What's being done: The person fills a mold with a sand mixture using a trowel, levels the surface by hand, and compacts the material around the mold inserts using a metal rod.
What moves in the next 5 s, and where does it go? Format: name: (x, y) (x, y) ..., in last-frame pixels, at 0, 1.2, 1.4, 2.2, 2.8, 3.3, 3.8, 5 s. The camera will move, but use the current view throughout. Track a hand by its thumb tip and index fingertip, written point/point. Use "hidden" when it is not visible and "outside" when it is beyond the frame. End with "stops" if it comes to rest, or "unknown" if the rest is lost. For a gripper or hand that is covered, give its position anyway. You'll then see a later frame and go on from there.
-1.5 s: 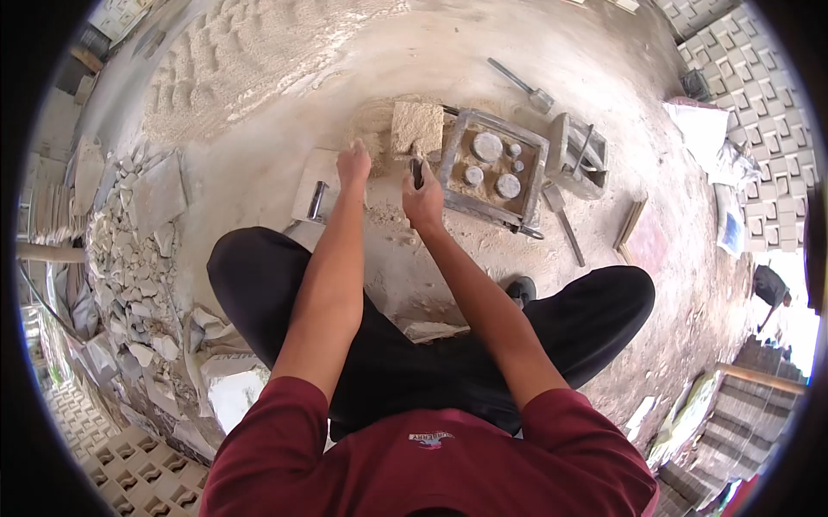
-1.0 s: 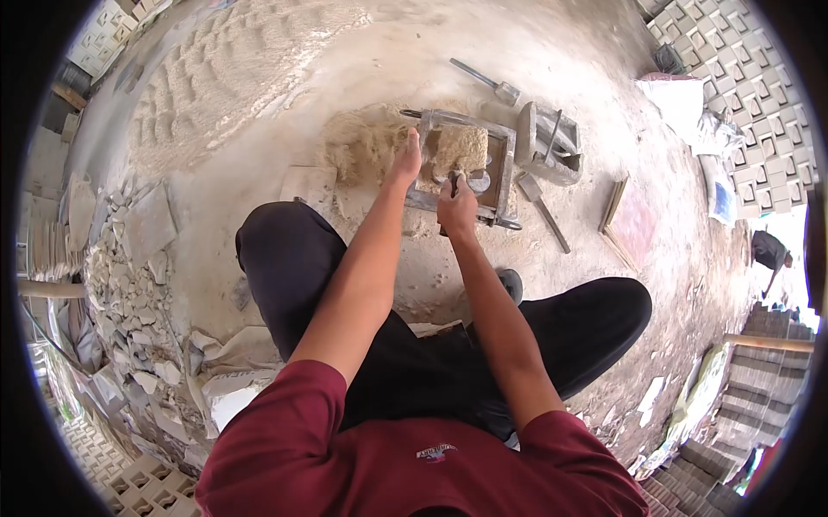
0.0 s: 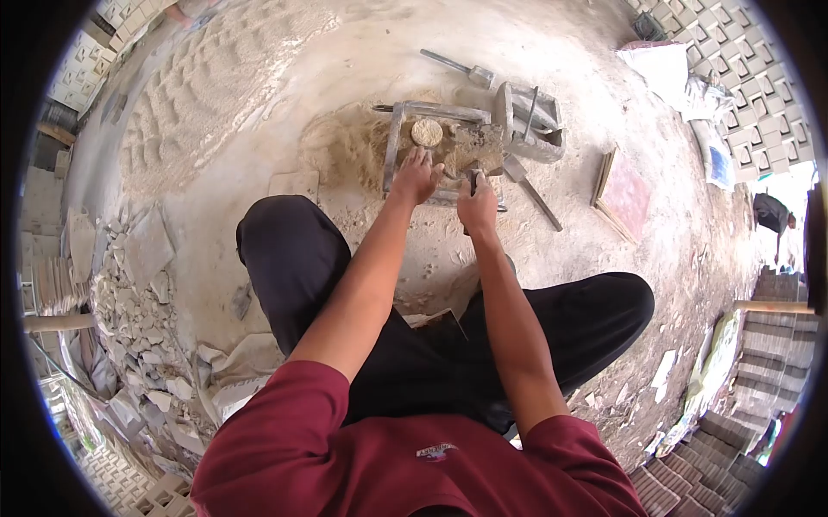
square-bladed trowel with black handle: (474, 155) (489, 131) (471, 134) (357, 183) (350, 174) (336, 159) (409, 124) (498, 171)
left hand: (442, 165)/(427, 148) (426, 157)/(415, 139) (417, 171)/(412, 151) (303, 176)/(312, 181) (300, 175)/(310, 179) (295, 173)/(304, 176) (357, 121)/(361, 123) (471, 158)/(464, 146)
right hand: (466, 179)/(472, 177) (471, 181)/(485, 163) (457, 175)/(469, 159) (349, 199)/(358, 198) (349, 195)/(359, 185) (341, 192)/(350, 177) (410, 159)/(416, 159) (478, 200)/(492, 192)

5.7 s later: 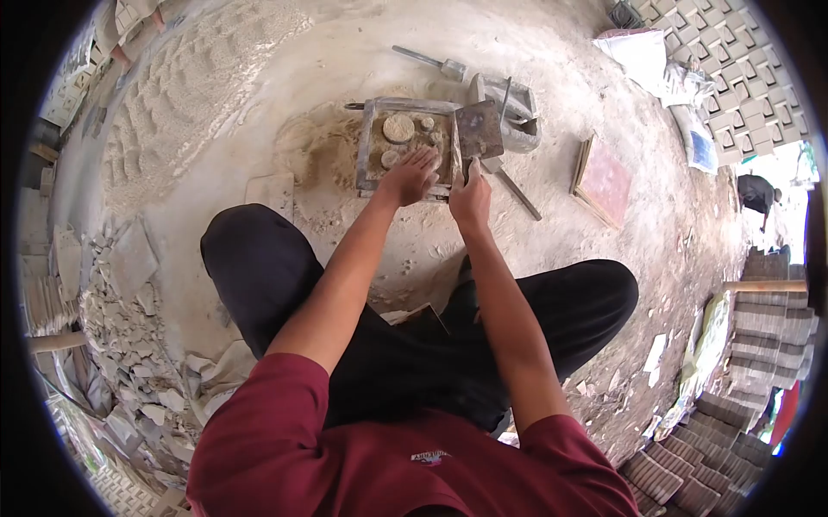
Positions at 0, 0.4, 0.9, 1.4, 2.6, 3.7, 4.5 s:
square-bladed trowel with black handle: (477, 137) (480, 144) (482, 144) (480, 146) (331, 189) (333, 178) (312, 161)
left hand: (437, 181)/(438, 157) (406, 141)/(385, 118) (424, 145)/(410, 119) (403, 166)/(395, 142) (274, 184)/(283, 191) (273, 180)/(283, 180) (268, 175)/(277, 176)
right hand: (460, 176)/(477, 163) (463, 180)/(477, 168) (464, 178)/(477, 166) (461, 178)/(475, 169) (319, 211)/(331, 205) (332, 197)/(340, 181) (323, 192)/(329, 174)

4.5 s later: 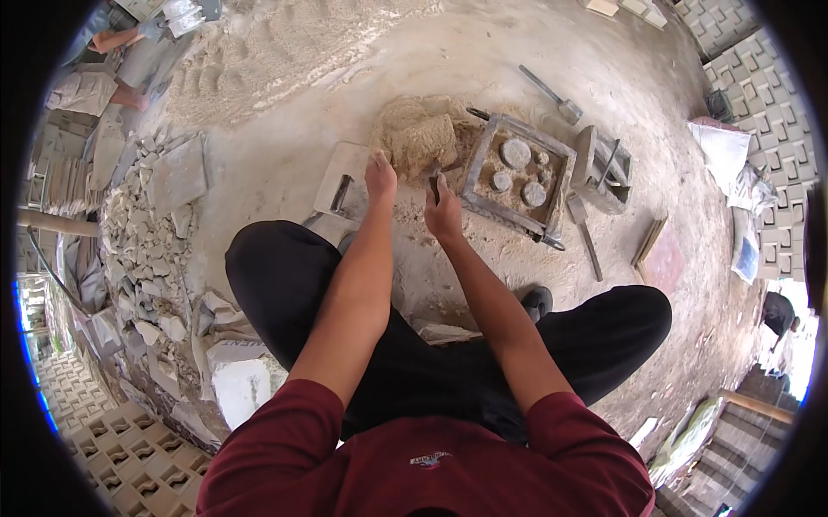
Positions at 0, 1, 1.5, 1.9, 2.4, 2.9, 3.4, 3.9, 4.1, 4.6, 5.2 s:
square-bladed trowel with black handle: (428, 153) (550, 117) (554, 128) (578, 142) (588, 134) (517, 109) (417, 193) (417, 157) (424, 140) (532, 174) (572, 200)
left hand: (376, 149)/(380, 151) (496, 116)/(485, 112) (541, 129)/(522, 105) (558, 157)/(544, 131) (557, 184)/(556, 163) (421, 123)/(418, 128) (367, 152)/(372, 159) (355, 150)/(363, 153) (359, 129)/(368, 129) (476, 134)/(485, 141) (540, 219)/(528, 191)
right hand: (430, 188)/(441, 172) (567, 144)/(574, 150) (576, 154)/(582, 154) (592, 177)/(603, 172) (595, 170)/(604, 168) (522, 139)/(523, 151) (406, 213)/(411, 222) (419, 190)/(424, 192) (432, 177)/(436, 184) (555, 210)/(557, 208) (591, 240)/(593, 230)

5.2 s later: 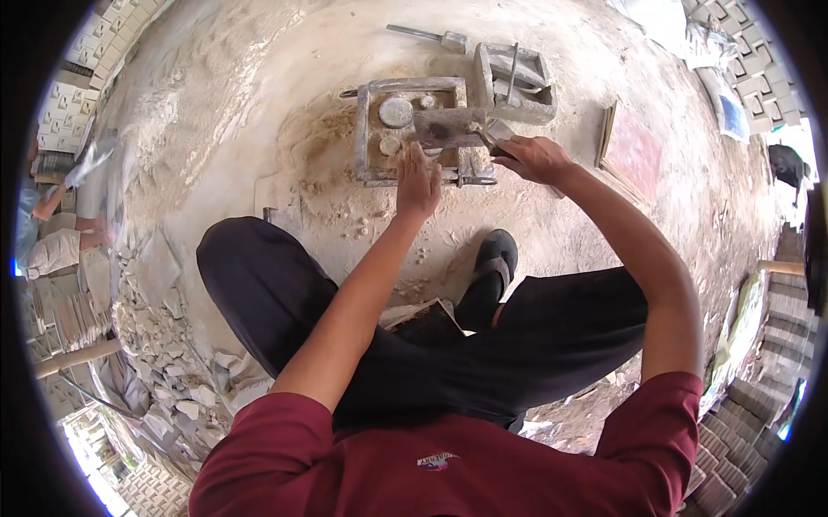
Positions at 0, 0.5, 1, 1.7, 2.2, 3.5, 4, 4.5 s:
square-bladed trowel with black handle: (455, 131) (453, 114) (477, 95) (501, 60) (513, 57) (492, 53) (491, 59) (510, 69)
left hand: (438, 165)/(416, 144) (427, 171)/(410, 161) (424, 180)/(423, 160) (459, 151)/(448, 131) (408, 93)/(391, 94) (428, 138)/(421, 117) (455, 180)/(457, 151) (435, 199)/(450, 168)
right hand: (498, 162)/(500, 150) (494, 149)/(499, 138) (512, 134)/(515, 125) (527, 102)/(540, 103) (537, 96)/(543, 99) (516, 84)/(530, 89) (515, 93)/(528, 91) (535, 105)/(545, 102)

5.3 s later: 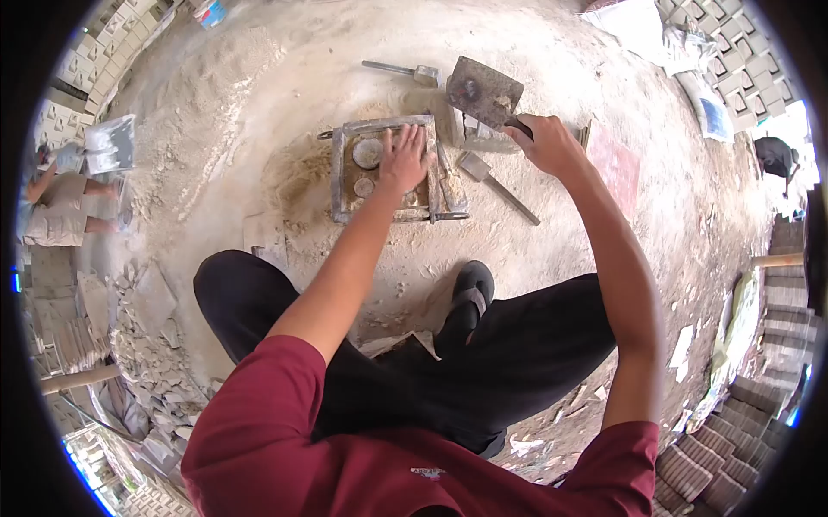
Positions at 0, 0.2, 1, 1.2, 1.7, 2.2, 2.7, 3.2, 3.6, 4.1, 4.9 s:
square-bladed trowel with black handle: (489, 97) (477, 93) (420, 99) (430, 111) (329, 164) (293, 182) (304, 183) stops
metal tamping rod with flat block head: (499, 187) (499, 187) (499, 187) (499, 187) (499, 187) (499, 187) (499, 187) (499, 187) (499, 187) (496, 182) (427, 142)
left hand: (434, 156)/(428, 129) (447, 169)/(449, 140) (365, 191)/(339, 172) (379, 201)/(348, 182) (287, 226)/(284, 219) (265, 224)/(265, 219) (271, 196)/(277, 205) (345, 172)/(335, 169) (346, 161)/(329, 156) (342, 162)/(328, 160) (329, 166)/(330, 167)
right hand: (508, 130)/(518, 132) (494, 120)/(502, 121) (428, 111)/(436, 120) (431, 129)/(439, 137) (320, 185)/(336, 187) (282, 204)/(288, 207) (299, 178)/(311, 176) (432, 175)/(438, 175) (484, 184)/(497, 173) (490, 188)/(496, 183) (390, 140)/(393, 137)

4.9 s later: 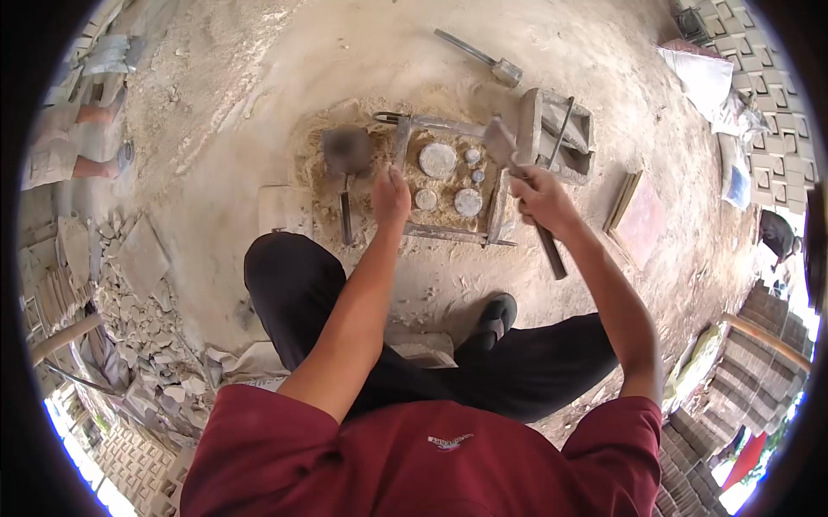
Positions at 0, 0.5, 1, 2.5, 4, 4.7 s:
metal tamping rod with flat block head: (527, 195) (443, 182) (453, 134) (434, 167) (443, 145) (441, 203)
left hand: (393, 166)/(388, 161) (391, 167)/(396, 170) (386, 171)/(384, 171) (374, 155)/(376, 140) (370, 154)/(362, 134) (390, 148)/(384, 131)
right hand: (495, 186)/(492, 175) (448, 140)/(424, 146) (451, 89)/(449, 133) (446, 111)/(447, 160) (444, 89)/(434, 136) (428, 161)/(425, 189)

